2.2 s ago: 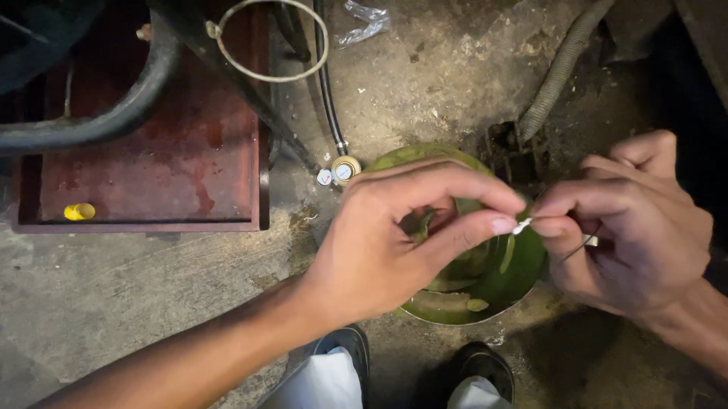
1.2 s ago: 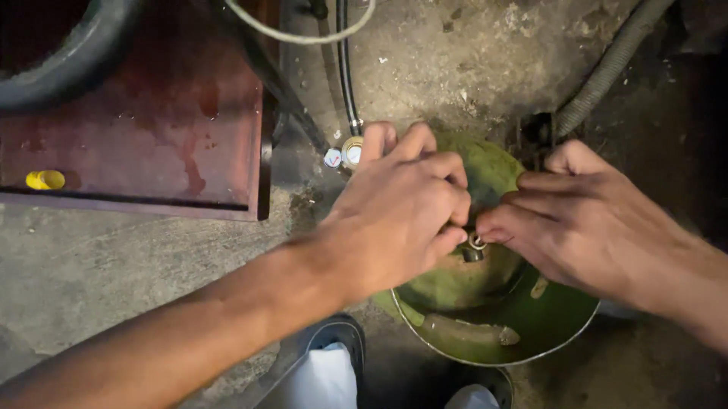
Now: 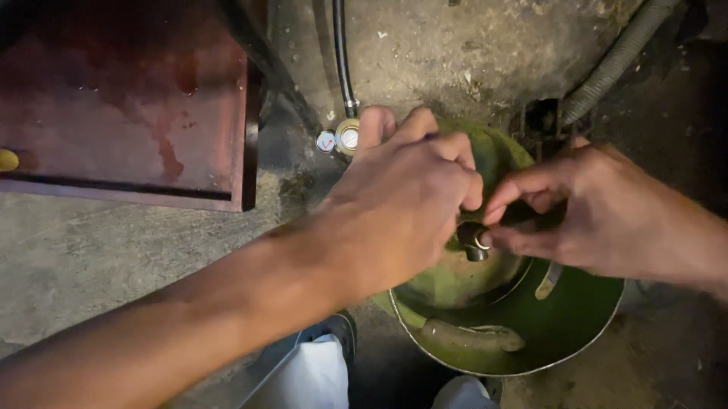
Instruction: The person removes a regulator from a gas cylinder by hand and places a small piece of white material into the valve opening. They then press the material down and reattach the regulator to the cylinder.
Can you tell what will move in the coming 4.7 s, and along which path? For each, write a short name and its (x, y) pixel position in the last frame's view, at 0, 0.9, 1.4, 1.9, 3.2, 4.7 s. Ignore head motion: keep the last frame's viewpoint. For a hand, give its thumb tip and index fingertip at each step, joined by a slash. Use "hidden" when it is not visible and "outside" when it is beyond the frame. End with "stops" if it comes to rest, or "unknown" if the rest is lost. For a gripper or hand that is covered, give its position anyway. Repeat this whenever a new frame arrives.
small piece of white material: hidden hidden (522, 245) (543, 218) (548, 214) (556, 239)
thin metal wire: hidden hidden (553, 234) (579, 227) (624, 255) (633, 288)
left hand: (446, 223)/(467, 214) (462, 195)/(483, 176) (513, 245)/(520, 229) (550, 243)/(537, 225) (535, 226)/(527, 217) (550, 238)/(547, 232)
right hand: (489, 252)/(477, 223) (518, 269)/(500, 247) (538, 248)/(536, 228) (554, 212)/(561, 204) (553, 235)/(553, 207) (554, 267)/(566, 236)

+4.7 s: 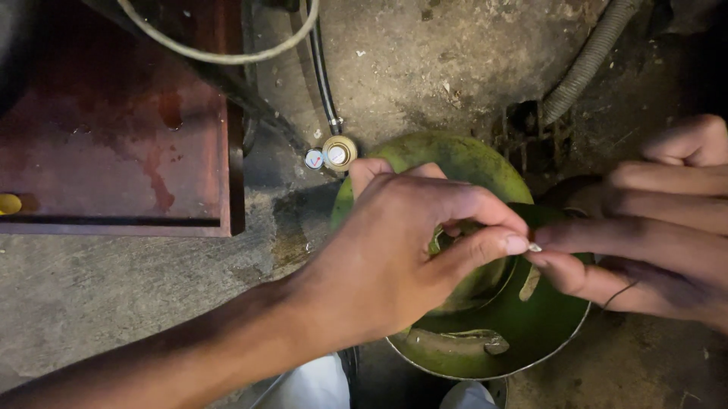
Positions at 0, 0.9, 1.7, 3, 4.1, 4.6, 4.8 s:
small piece of white material: (533, 247) (539, 258) (530, 255) (514, 238) (523, 279) (524, 275) (527, 273)
thin metal wire: (619, 293) (636, 304) (637, 302) hidden (630, 278) (637, 276) (636, 278)
left hand: (521, 251)/(521, 242) (519, 274)/(521, 259) (512, 269)/(524, 250) (492, 263)/(513, 235) (505, 299)/(526, 266) (507, 297)/(521, 265) (508, 290)/(521, 263)
right hand: (538, 272)/(546, 241) (539, 278)/(552, 254) (536, 282)/(541, 257) (633, 175)/(653, 133) (601, 279)/(585, 279) (598, 276)/(586, 275) (598, 274)/(585, 274)

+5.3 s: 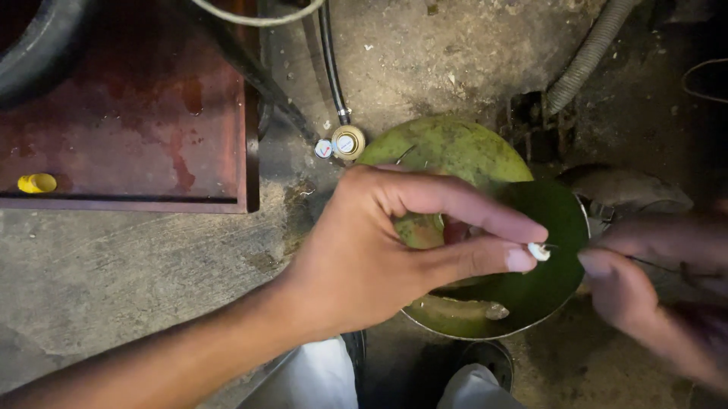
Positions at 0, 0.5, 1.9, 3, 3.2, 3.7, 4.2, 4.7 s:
small piece of white material: (538, 251) (532, 235) (526, 198) (516, 203) (512, 203) (495, 218) (494, 229) (493, 237)
thin metal wire: (648, 262) (628, 258) hidden hidden hidden hidden hidden hidden
left hand: (516, 259)/(531, 237) (510, 255)/(519, 231) (504, 213)/(523, 189) (499, 201)/(510, 165) (495, 216)/(506, 173) (485, 221)/(488, 138) (483, 209)/(465, 110) (465, 179)/(454, 105)
right hand: (601, 263)/(588, 262) (576, 269)/(576, 257) (524, 215)/(529, 189) (513, 220)/(528, 194) (508, 220)/(518, 193) (501, 235)/(505, 211) (506, 243)/(512, 220) (511, 264)/(502, 229)

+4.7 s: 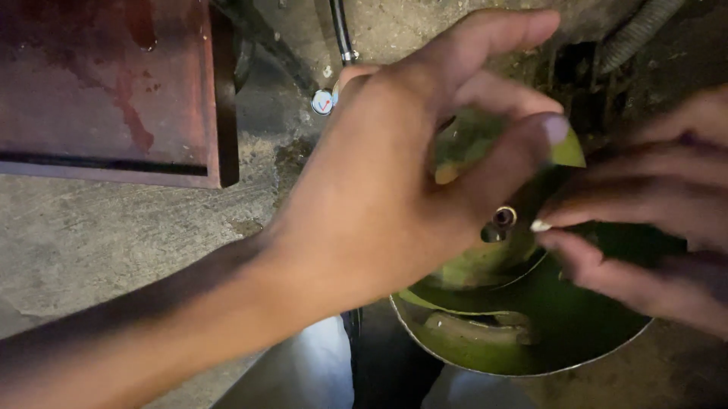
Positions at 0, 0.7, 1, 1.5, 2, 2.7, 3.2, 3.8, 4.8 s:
small piece of white material: (540, 226) hidden hidden hidden hidden (521, 200) stops
left hand: (533, 154)/(533, 38) (535, 177)/(529, 85) (530, 178)/(526, 87) (522, 177)/(526, 91) (524, 175)/(528, 105) (522, 164)/(543, 96) (495, 147)/(516, 97) (493, 150)/(499, 122) (529, 151)/(535, 121)
right hand: (552, 256)/(547, 213) (541, 231)/(543, 204) (554, 235)/(542, 199) (553, 234)/(547, 202) (549, 233)/(539, 192) (616, 67)/(615, 32) (504, 64)/(481, 38) (498, 94)/(501, 99) (727, 92)/(723, 71)

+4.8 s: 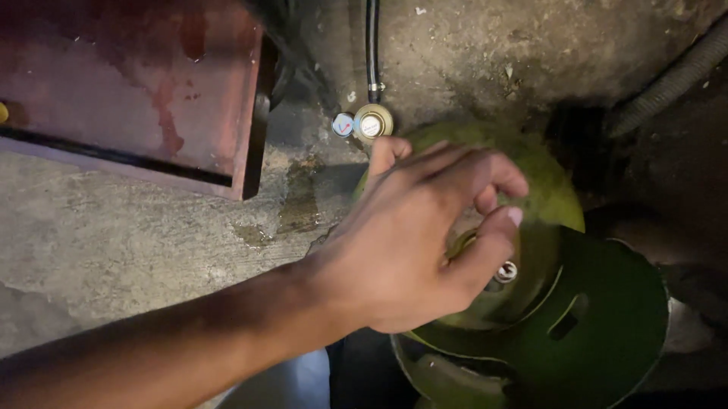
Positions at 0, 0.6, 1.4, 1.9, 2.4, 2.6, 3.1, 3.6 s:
dark metal pliers: hidden hidden hidden (665, 268) (706, 285) hidden hidden hidden
left hand: (505, 231)/(512, 206) (571, 297)/(565, 228) (574, 255)/(599, 244) (520, 315)/(536, 301) (530, 283)/(553, 271) (565, 236)/(579, 237) (598, 274)/(613, 208) (468, 250)/(481, 235)
right hand: (690, 179)/(688, 160) (674, 241)/(672, 221) (676, 258)/(674, 234) (710, 223)/(708, 196) outside outside (609, 256)/(628, 250) (563, 281)/(560, 270)

